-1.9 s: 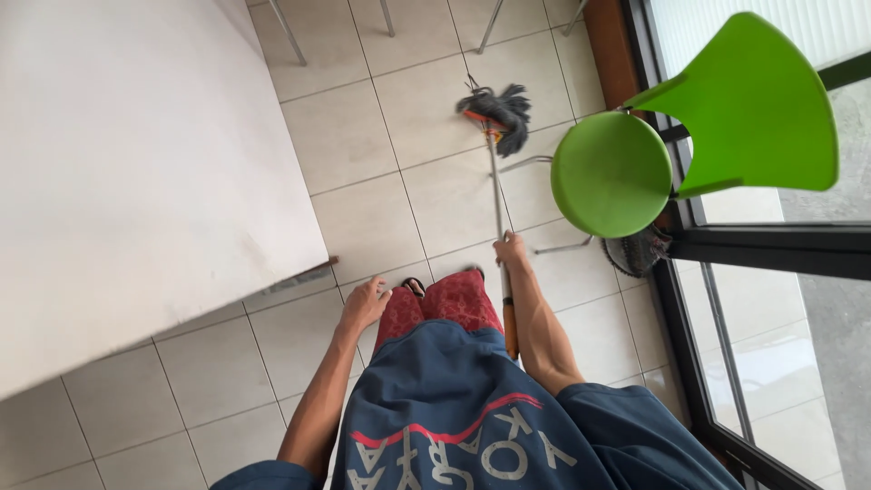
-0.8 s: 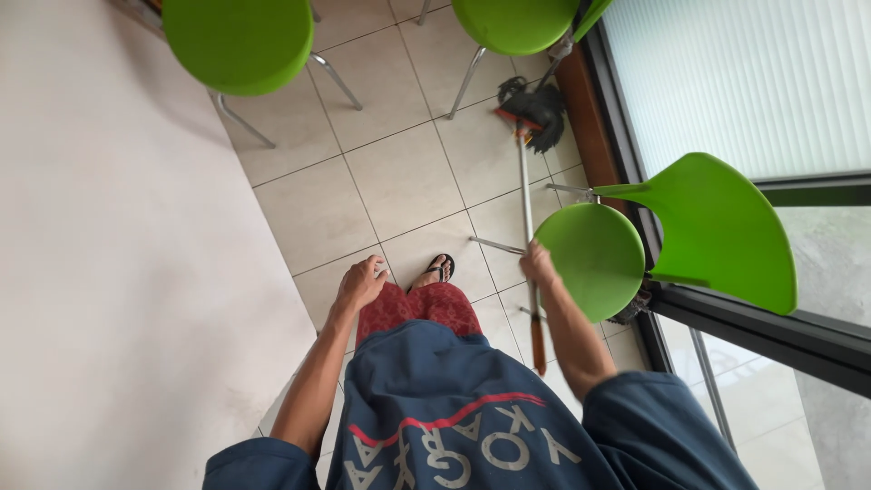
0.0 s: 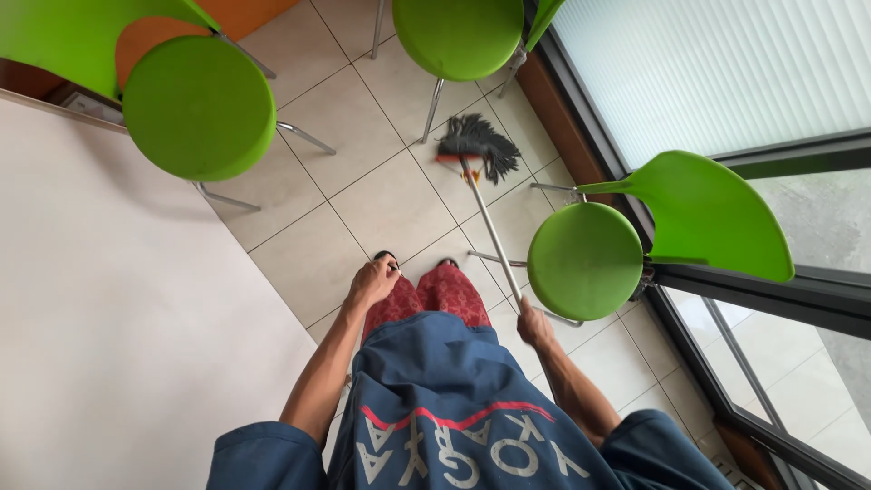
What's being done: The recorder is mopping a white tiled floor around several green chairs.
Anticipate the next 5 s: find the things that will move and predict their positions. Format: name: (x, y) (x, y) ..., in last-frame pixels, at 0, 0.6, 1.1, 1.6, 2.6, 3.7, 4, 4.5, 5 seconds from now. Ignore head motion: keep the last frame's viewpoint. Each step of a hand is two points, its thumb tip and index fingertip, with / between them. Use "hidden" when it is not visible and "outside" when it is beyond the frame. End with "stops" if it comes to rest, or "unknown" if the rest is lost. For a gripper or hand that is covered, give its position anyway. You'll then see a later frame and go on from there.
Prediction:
grey string mop with metal handle: (486, 218) (496, 110) (486, 165) (494, 207) (497, 161) (483, 115) (489, 172) (476, 120) (473, 134)
left hand: (400, 272)/(394, 266) (403, 255)/(394, 248) (420, 245)/(413, 237) (420, 252)/(413, 245) (440, 248)/(433, 239) (417, 248)/(410, 243) (416, 244)/(409, 236) (420, 240)/(412, 233) (419, 253)/(410, 246)
right hand: (521, 316)/(522, 295) (510, 155)/(511, 146) (518, 258)/(518, 239) (532, 296)/(533, 275) (547, 248)/(542, 226) (518, 188)/(513, 176) (533, 259)/(531, 240) (512, 202)/(509, 180) (510, 220)/(510, 200)

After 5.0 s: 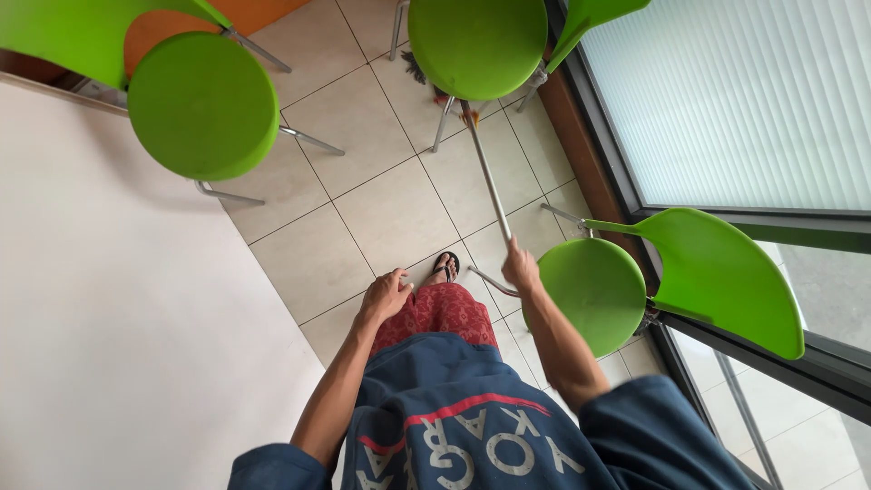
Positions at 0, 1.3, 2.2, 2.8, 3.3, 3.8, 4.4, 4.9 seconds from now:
grey string mop with metal handle: (483, 162) (370, 202) (354, 113) (401, 193) (338, 90) (357, 123) (402, 201) (348, 83)
left hand: (411, 285)/(405, 275) (336, 341)/(331, 331) (330, 253)/(324, 250) (309, 262)/(306, 258) (319, 273)/(314, 271) (314, 267)/(310, 261) (320, 258)/(315, 252) (319, 246)/(316, 241)
right hand: (512, 255)/(515, 234) (416, 272)/(412, 251) (408, 174)/(405, 153) (462, 269)/(462, 246) (388, 156)/(389, 133) (412, 202)/(410, 179) (453, 292)/(454, 271) (396, 151)/(394, 130)

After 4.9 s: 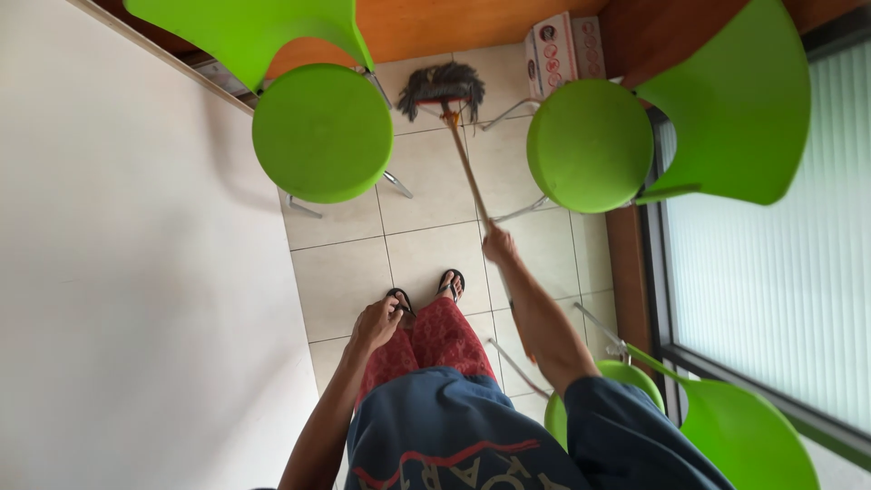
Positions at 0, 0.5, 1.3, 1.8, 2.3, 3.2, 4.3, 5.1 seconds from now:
grey string mop with metal handle: (465, 163) (471, 160) (480, 285) (515, 229) (531, 192) (468, 302) (470, 320) (471, 406)
left hand: (401, 310)/(397, 302) (415, 307)/(408, 298) (382, 369)/(380, 355) (385, 354)/(382, 344) (431, 297)/(425, 285) (389, 380)/(384, 369) (392, 450)/(386, 442) (395, 467)/(387, 457)
right hand: (486, 236)/(489, 216) (494, 236)/(498, 215) (471, 355)/(483, 342) (506, 285)/(514, 277) (517, 267)/(526, 254) (485, 381)/(495, 357) (520, 418)/(524, 393) (516, 481)/(515, 449)

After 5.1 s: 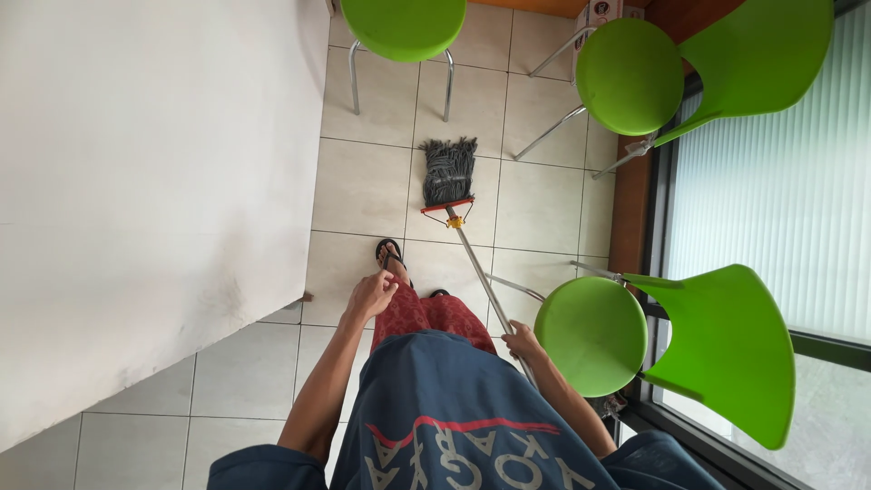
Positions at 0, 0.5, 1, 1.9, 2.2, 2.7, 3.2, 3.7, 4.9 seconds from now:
grey string mop with metal handle: (476, 265) (451, 233) (410, 144) (411, 129) (433, 224) (422, 182) (416, 94) (410, 143) (367, 208)
left hand: (398, 283)/(390, 278) (395, 271)/(388, 266) (370, 216)/(365, 216) (366, 194)/(361, 198) (378, 231)/(371, 229) (376, 219)/(368, 218) (367, 187)/(361, 189) (368, 219)/(361, 210) (340, 310)/(336, 302)
right hand: (506, 338)/(509, 316) (485, 298)/(487, 280) (444, 208)/(448, 198) (442, 198)/(447, 182) (474, 296)/(477, 278) (456, 253)/(461, 239) (427, 130)/(436, 121) (439, 209)/(446, 196) (394, 277)/(400, 266)

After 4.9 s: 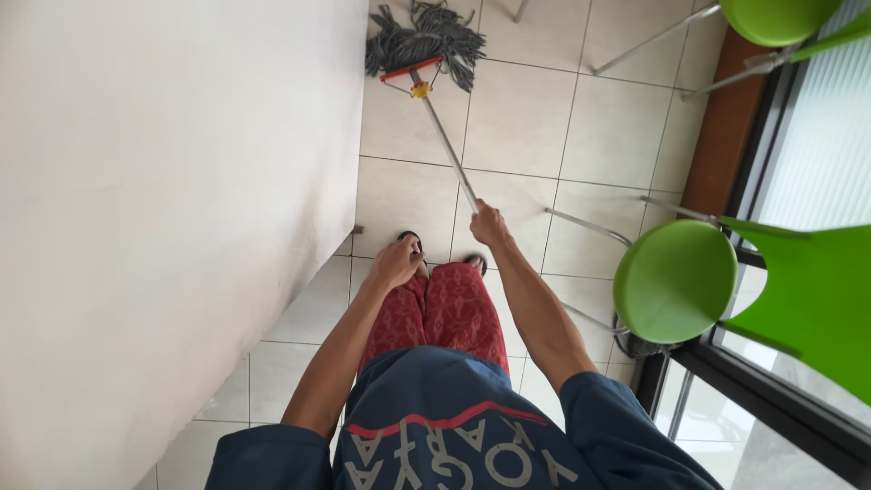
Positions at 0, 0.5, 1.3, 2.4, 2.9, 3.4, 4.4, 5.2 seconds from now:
grey string mop with metal handle: (444, 136) (453, 264) (448, 261) (457, 399) (491, 311) (490, 297) (436, 419) (429, 386)
left hand: (425, 255)/(417, 246) (427, 300)/(420, 287) (393, 337)/(386, 322) (396, 407)/(394, 391) (397, 395)/(396, 383) (397, 411)/(394, 392) (370, 465)/(370, 443) (336, 452)/(331, 434)
right hand: (473, 218)/(478, 205) (495, 343)/(497, 323) (471, 339)/(477, 324) outside/(466, 476) (485, 374)/(494, 365) (471, 369)/(484, 353) outside/(438, 482) (413, 461)/(424, 442)

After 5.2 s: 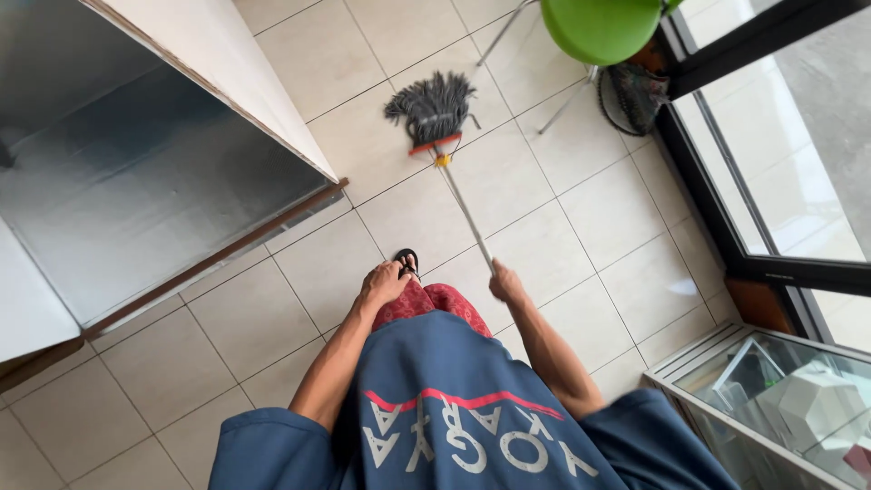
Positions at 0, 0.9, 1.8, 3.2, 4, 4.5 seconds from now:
grey string mop with metal handle: (461, 204) (458, 214) (441, 268) (478, 181) (456, 340) (518, 238)
left hand: (412, 275)/(401, 270) (392, 289)/(382, 277) (374, 309)/(367, 297) (343, 287)/(339, 274) (371, 340)/(370, 324) (375, 308)/(374, 293)
right hand: (494, 274)/(493, 256) (480, 281)/(481, 271) (450, 355)/(454, 341) (466, 247)/(473, 237) (429, 431)/(439, 417) (493, 296)/(499, 287)

